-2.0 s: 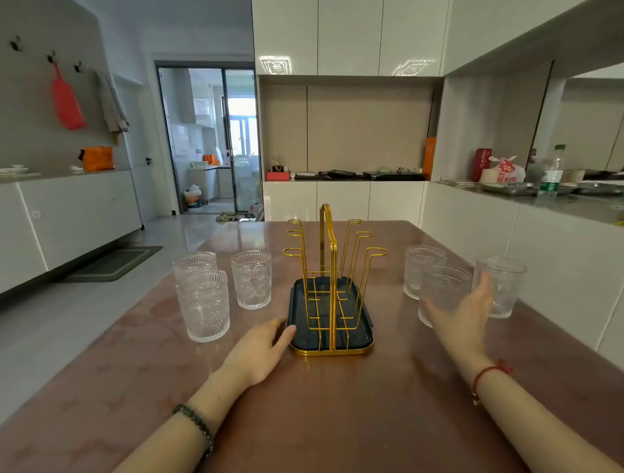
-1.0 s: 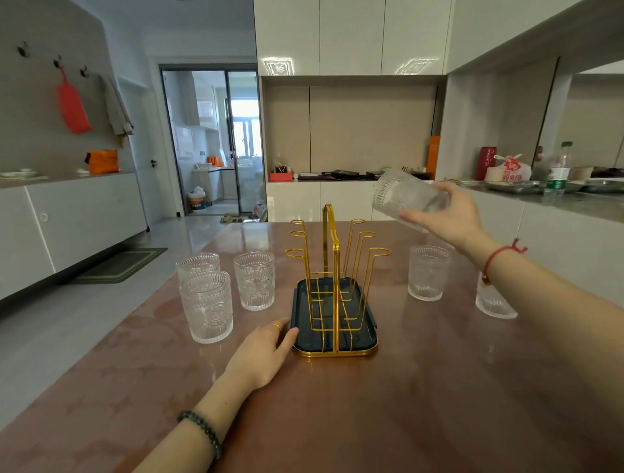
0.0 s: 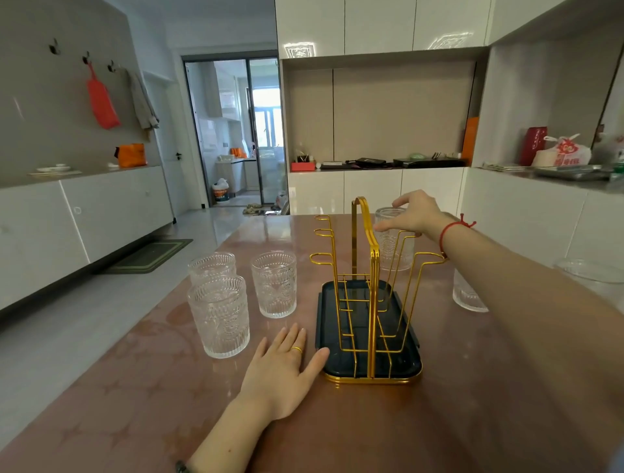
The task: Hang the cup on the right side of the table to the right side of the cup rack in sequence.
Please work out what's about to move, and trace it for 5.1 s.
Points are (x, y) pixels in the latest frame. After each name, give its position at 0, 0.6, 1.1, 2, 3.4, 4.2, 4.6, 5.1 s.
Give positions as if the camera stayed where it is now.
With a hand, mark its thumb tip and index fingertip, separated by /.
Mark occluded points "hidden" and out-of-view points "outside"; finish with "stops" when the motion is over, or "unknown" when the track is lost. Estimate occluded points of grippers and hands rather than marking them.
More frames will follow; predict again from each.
clear embossed glass cup: (472, 289) (472, 289) (472, 289) (483, 276) (403, 241) (404, 260) stops
clear embossed glass cup: (588, 285) (588, 285) (588, 285) (588, 285) (588, 285) (588, 285) (588, 285) (594, 302)
right hand: (373, 223)/(393, 204) (423, 186)/(436, 184) (459, 278)/(501, 240) (456, 288)/(500, 278) (380, 222)/(399, 201) (383, 241)/(402, 223) (506, 211)/(535, 189) (548, 308)/(616, 295)

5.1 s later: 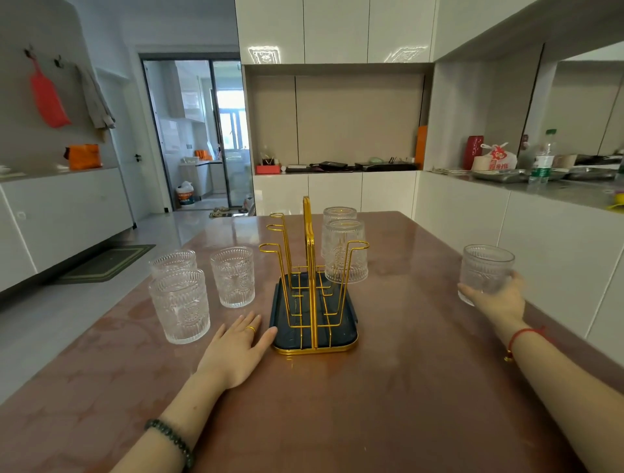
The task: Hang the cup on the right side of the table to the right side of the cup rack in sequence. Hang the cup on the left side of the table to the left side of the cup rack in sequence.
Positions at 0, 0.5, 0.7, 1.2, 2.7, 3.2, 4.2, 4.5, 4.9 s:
clear embossed glass cup: (485, 276) (469, 266) (444, 236) (388, 207) (353, 274) stops
clear embossed glass cup: (233, 277) (233, 277) (233, 277) (233, 277) (233, 277) (234, 273) (256, 195) (275, 209) (276, 225)
left hand: (273, 328)/(260, 309) (272, 327)/(261, 307) (272, 328)/(261, 309) (273, 328)/(261, 310) (249, 282)/(217, 256) (258, 276)/(213, 273) (236, 207)/(255, 165) (258, 210)/(294, 195) (267, 221)/(297, 218)
right hand: (459, 285)/(508, 272) (443, 274)/(482, 262) (431, 253)/(447, 228) (378, 190)/(406, 158) (409, 284)/(407, 282) (398, 290)/(396, 285) (395, 291)/(391, 288) stops

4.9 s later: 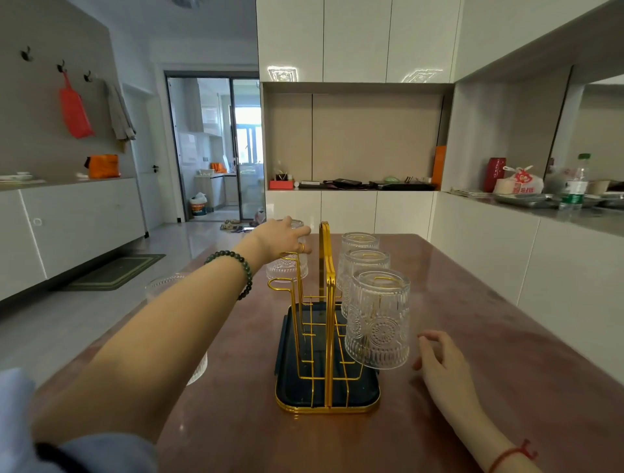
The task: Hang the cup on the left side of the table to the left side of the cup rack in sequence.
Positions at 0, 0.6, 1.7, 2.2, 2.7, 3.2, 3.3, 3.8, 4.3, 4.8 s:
clear embossed glass cup: (197, 364) (197, 364) (171, 344) (180, 260) (261, 234) (291, 271) (287, 277) (284, 285) stops
clear embossed glass cup: (168, 293) (168, 293) (168, 293) (168, 293) (168, 293) (168, 293) (168, 293) (168, 293) (168, 293) (170, 307)
left hand: (279, 246)/(311, 243) (259, 241)/(315, 218) (207, 359)/(148, 341) (206, 274)/(175, 240) (282, 213)/(252, 178) (313, 256)/(288, 222) (309, 263)/(286, 226) (305, 271)/(278, 234) (192, 286)/(110, 269) (201, 323)/(153, 309)
right hand: (421, 336)/(414, 333) (421, 336)/(414, 335) (425, 338)/(419, 336) (425, 339)/(416, 339) (423, 339)/(413, 340) (419, 339)/(408, 341) stops

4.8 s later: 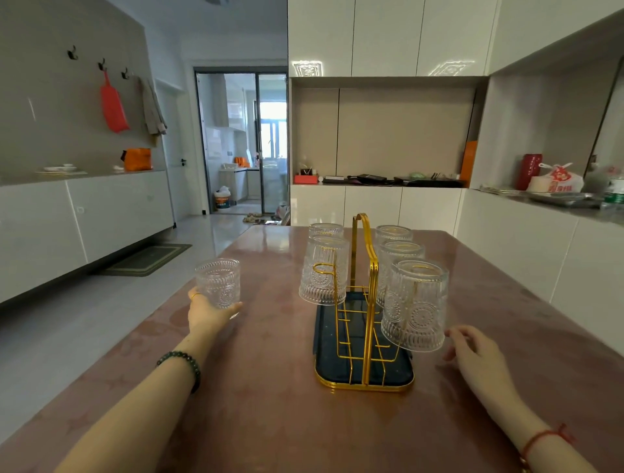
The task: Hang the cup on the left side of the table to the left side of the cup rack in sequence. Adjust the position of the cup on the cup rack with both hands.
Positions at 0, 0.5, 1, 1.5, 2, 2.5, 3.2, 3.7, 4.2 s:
clear embossed glass cup: (219, 288) (215, 256) (291, 255) (323, 292) (323, 302) stops
left hand: (241, 305)/(199, 290) (230, 271)/(205, 240) (299, 235)/(283, 197) (350, 278)/(331, 234) (353, 288)/(331, 243) (339, 311)/(295, 258) (351, 316)/(306, 274) (347, 313)/(304, 272) (283, 255)/(291, 255)
right hand: (453, 329)/(441, 335) (455, 331)/(440, 336) (459, 333)/(444, 338) (459, 331)/(443, 337) (457, 331)/(441, 335) (397, 298)/(454, 237) (396, 296)/(452, 235) (394, 295)/(444, 234) (468, 262)/(462, 251)

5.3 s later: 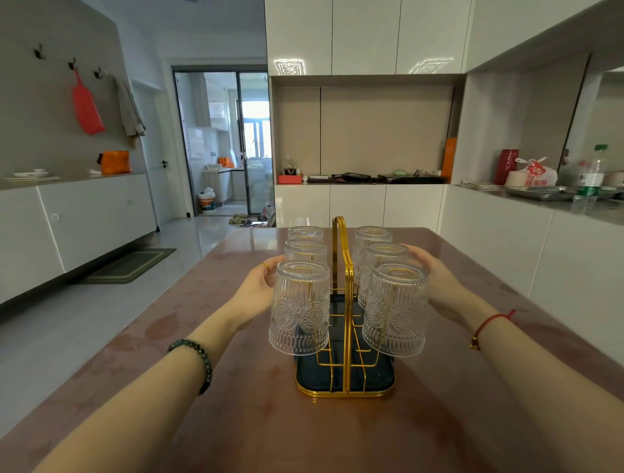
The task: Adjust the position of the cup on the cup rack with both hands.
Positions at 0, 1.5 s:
left hand: (300, 287)/(294, 259) (316, 334)/(283, 285)
right hand: (393, 295)/(390, 248) (380, 328)/(418, 267)

